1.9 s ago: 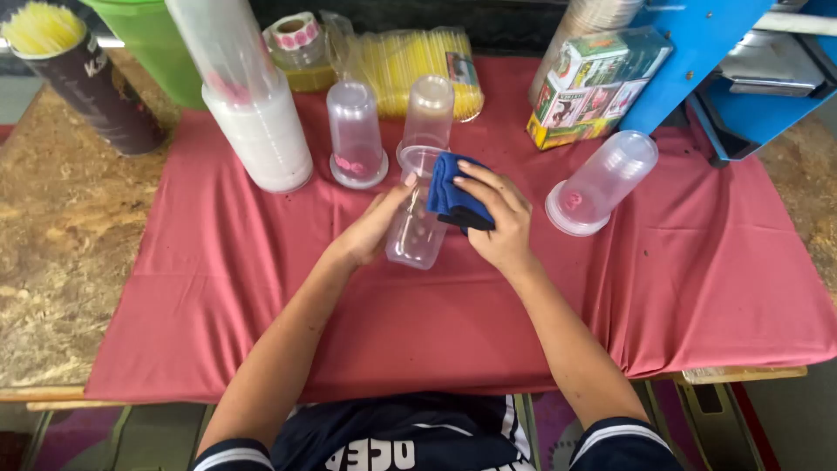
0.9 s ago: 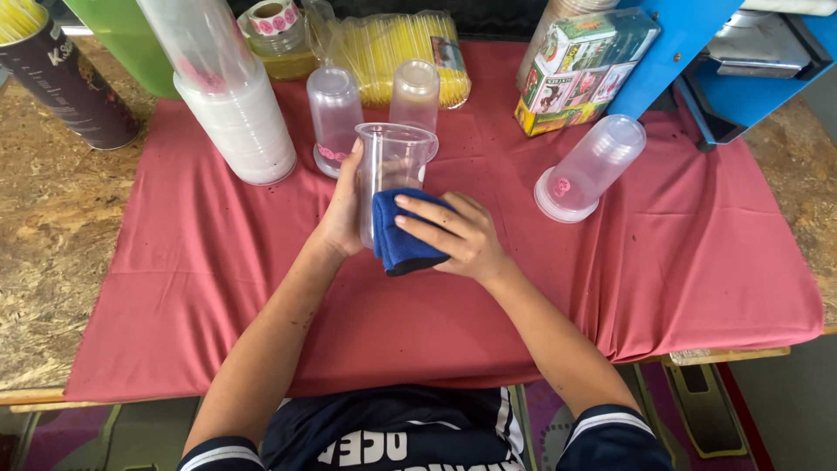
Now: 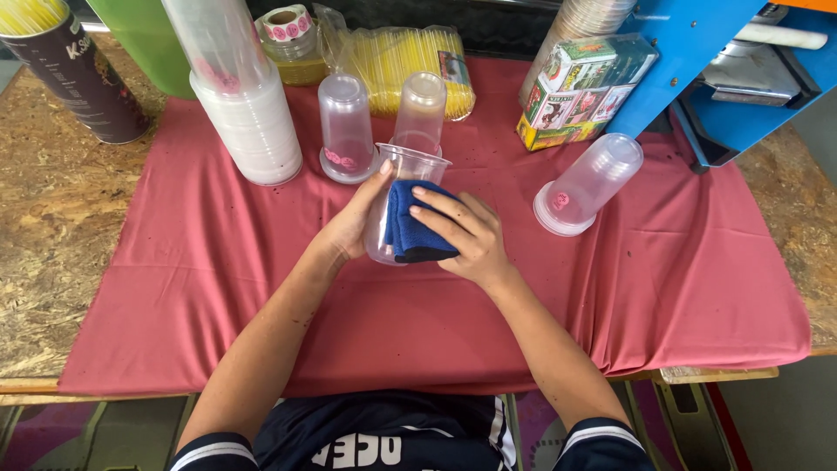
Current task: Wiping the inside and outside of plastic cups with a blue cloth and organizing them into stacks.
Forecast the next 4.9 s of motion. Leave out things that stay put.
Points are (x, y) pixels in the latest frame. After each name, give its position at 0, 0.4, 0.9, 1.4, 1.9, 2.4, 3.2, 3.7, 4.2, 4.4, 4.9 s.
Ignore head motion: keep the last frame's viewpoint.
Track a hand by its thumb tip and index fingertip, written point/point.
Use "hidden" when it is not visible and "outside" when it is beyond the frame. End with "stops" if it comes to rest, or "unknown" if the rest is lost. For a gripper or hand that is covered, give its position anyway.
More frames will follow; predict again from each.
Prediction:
clear plastic cup: (402, 205) (404, 204) (405, 207) (397, 197) (382, 175) (368, 163) (384, 188) (411, 219) (398, 198) (392, 193) (387, 183)
folded blue cloth: (422, 221) (421, 225) (436, 198) (411, 236) (401, 249) (402, 264) (406, 250) (439, 209) (431, 186) (419, 193) (399, 229)
left hand: (394, 163)/(423, 172) (391, 146)/(426, 173) (402, 160)/(397, 157) (376, 157)/(392, 155) (343, 139)/(392, 143) (324, 132)/(376, 133) (355, 142)/(390, 151) (407, 179)/(406, 166) (392, 152)/(405, 159) (387, 140)/(405, 155) (366, 141)/(401, 152)
right hand: (434, 221)/(410, 211) (426, 229)/(411, 215) (433, 202)/(432, 184) (415, 237)/(398, 228) (412, 244)/(389, 244) (412, 268)/(390, 260) (411, 253)/(390, 242) (449, 206)/(433, 194) (442, 195)/(428, 167) (436, 204)/(416, 177) (414, 229)/(384, 217)

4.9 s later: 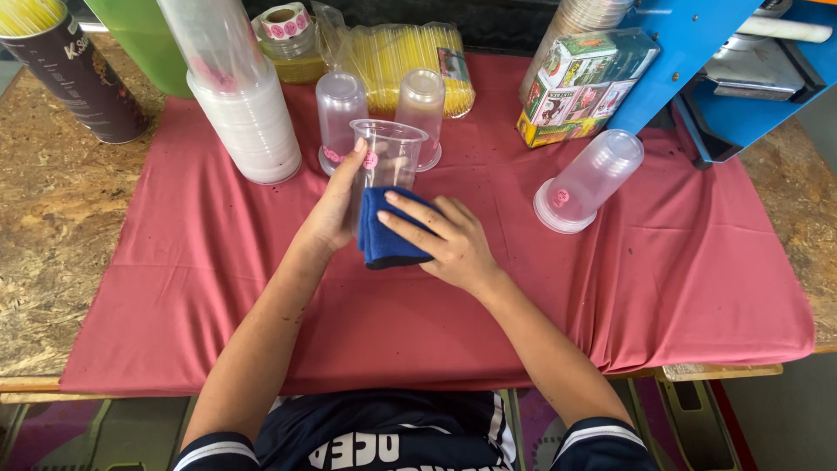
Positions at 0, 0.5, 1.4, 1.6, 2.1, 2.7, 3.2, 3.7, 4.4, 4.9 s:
clear plastic cup: (385, 181) (371, 173) (402, 201) (402, 200) (398, 200) (395, 207) (380, 188) (373, 179) (375, 179) (399, 195)
folded blue cloth: (396, 228) (381, 266) (421, 205) (422, 203) (425, 206) (425, 207) (393, 237) (389, 246) (388, 247) (406, 222)
left hand: (363, 139)/(399, 150) (353, 133)/(372, 144) (392, 165)/(400, 159) (391, 162)/(397, 154) (394, 164)/(405, 167) (390, 168)/(394, 169) (349, 142)/(388, 150) (336, 139)/(386, 146) (337, 139)/(386, 145) (375, 149)/(410, 153)
right hand: (411, 227)/(381, 215) (388, 270)/(367, 264) (437, 209)/(413, 192) (438, 208)/(412, 191) (443, 204)/(415, 195) (446, 204)/(416, 194) (408, 238)/(384, 226) (385, 257)/(379, 236) (380, 288)/(375, 237) (395, 258)/(396, 213)

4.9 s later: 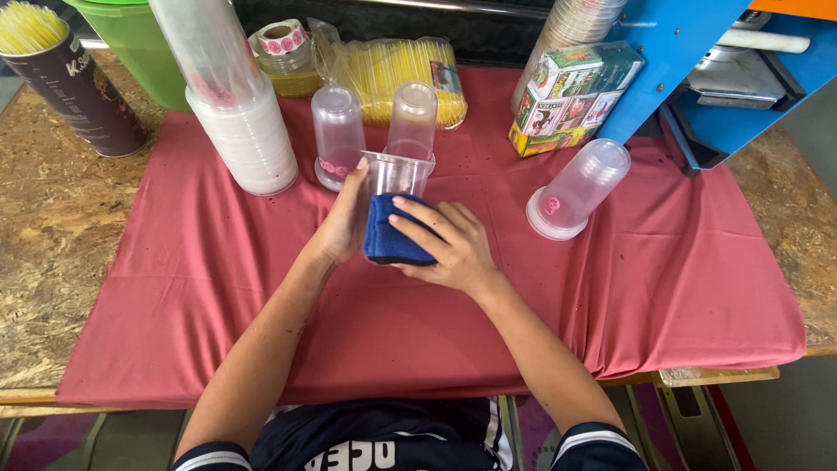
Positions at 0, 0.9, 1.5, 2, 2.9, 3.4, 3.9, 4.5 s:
clear plastic cup: (394, 204) (386, 222) (386, 220) (388, 217) (372, 192) (368, 180) (372, 181) (377, 192)
folded blue cloth: (400, 230) (417, 214) (418, 213) (411, 218) (384, 243) (381, 242) (380, 250) (393, 234)
left hand: (370, 160)/(405, 163) (377, 146)/(408, 170) (384, 161)/(409, 177) (396, 169)/(388, 164) (331, 150)/(395, 167) (335, 138)/(367, 142) (343, 149)/(341, 137) (385, 183)/(375, 157)
right hand: (391, 265)/(390, 221) (410, 246)/(411, 201) (410, 246)/(413, 199) (403, 253)/(406, 206) (379, 275)/(373, 232) (377, 277)/(372, 232) (376, 284)/(369, 239) (390, 269)/(385, 224)

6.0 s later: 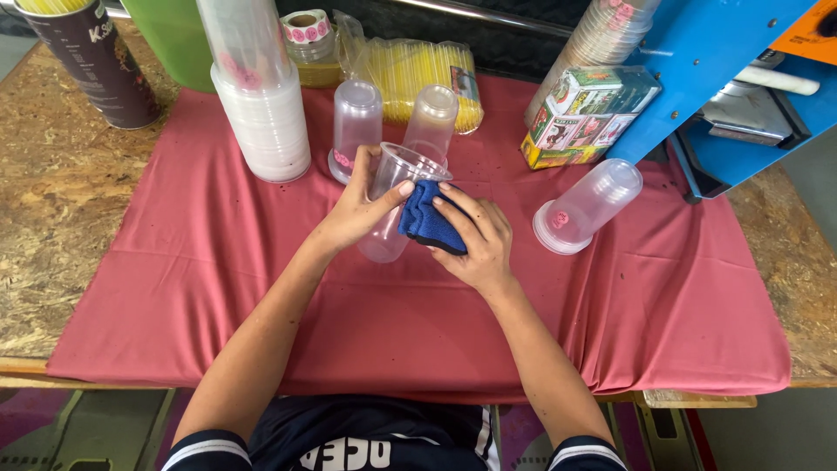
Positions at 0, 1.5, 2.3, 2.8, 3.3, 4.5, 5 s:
clear plastic cup: (398, 203) (391, 184) (364, 170) (367, 169) (408, 181) (397, 203) (387, 210)
folded blue cloth: (433, 217) (395, 251) (384, 263) (388, 259) (410, 234) (436, 218) (436, 222)
left hand: (406, 184)/(395, 152) (364, 154)/(363, 138) (315, 135)/(370, 124) (318, 119)/(375, 122) (386, 154)/(403, 146) (389, 163)/(402, 151) (391, 175)/(410, 175)
right hand: (426, 249)/(433, 200) (390, 289)/(384, 242) (389, 304)/(375, 256) (394, 296)/(379, 253) (408, 265)/(405, 223) (427, 251)/(439, 189) (429, 256)/(443, 198)

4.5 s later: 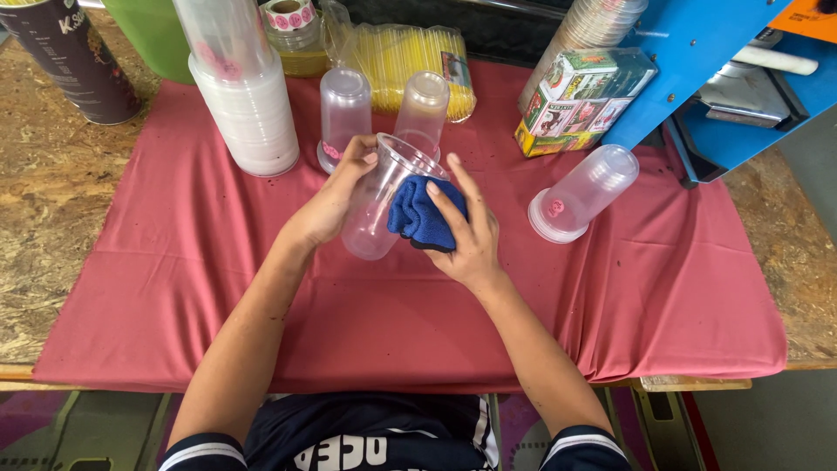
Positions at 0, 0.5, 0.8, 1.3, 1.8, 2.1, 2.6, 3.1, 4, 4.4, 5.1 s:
clear plastic cup: (387, 198) (377, 206) (383, 206) (390, 201) (386, 180) (374, 170) (366, 165) (360, 163) (393, 175) (401, 188) (397, 178)
folded blue cloth: (426, 213) (426, 218) (427, 216) (413, 218) (388, 239) (383, 244) (380, 249) (378, 255) (401, 229) (417, 215) (398, 229)
left hand: (376, 156)/(390, 143) (380, 169)/(400, 169) (405, 164)/(403, 147) (387, 170)/(392, 151) (374, 152)/(383, 135) (356, 138)/(368, 130) (350, 136)/(363, 111) (305, 124)/(358, 116) (372, 153)/(389, 132) (387, 161)/(398, 139) (391, 161)/(404, 147)
right hand: (417, 249)/(429, 183) (421, 253)/(433, 192) (416, 248)/(430, 191) (405, 252)/(415, 196) (387, 275)/(383, 219) (383, 280)/(375, 225) (383, 287)/(371, 231) (380, 291)/(368, 238) (390, 257)/(394, 210) (405, 240)/(418, 193) (392, 264)/(395, 210)

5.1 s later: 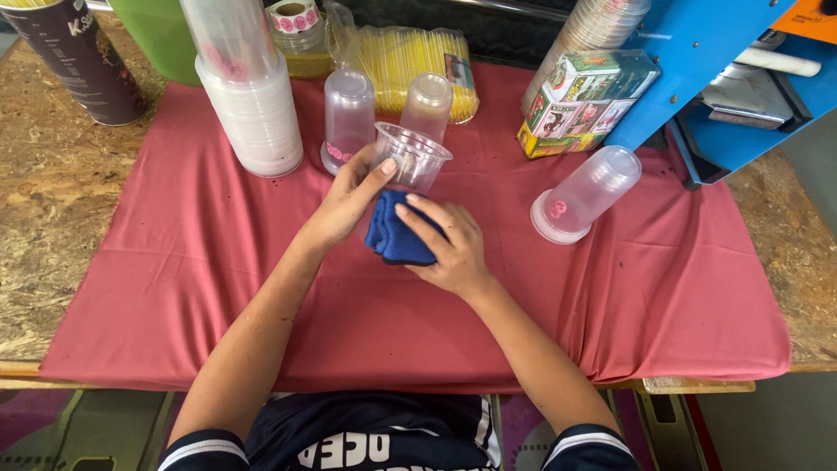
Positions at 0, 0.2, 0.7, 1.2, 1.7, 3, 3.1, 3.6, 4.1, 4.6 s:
clear plastic cup: (400, 178) (394, 172) (382, 164) (342, 137) (355, 152) (411, 204) (410, 203) (404, 197) (406, 174) (412, 174)
folded blue cloth: (402, 228) (392, 238) (383, 249) (404, 221) (387, 246) (453, 179) (453, 179) (435, 194) (443, 193) (460, 178)
left hand: (394, 160)/(407, 147) (387, 159)/(393, 139) (370, 146)/(382, 130) (300, 132)/(311, 92) (341, 144)/(320, 93) (422, 231)/(431, 177) (424, 230)/(428, 180) (427, 225)/(418, 158) (424, 206)/(396, 139) (435, 211)/(400, 136)
right hand: (395, 263)/(398, 209) (390, 272)/(386, 219) (384, 287)/(372, 233) (398, 241)/(404, 201) (387, 276)/(380, 230) (448, 195)/(461, 161) (450, 197)/(461, 161) (432, 229)/(438, 178) (440, 226)/(445, 176) (464, 204)/(469, 161)

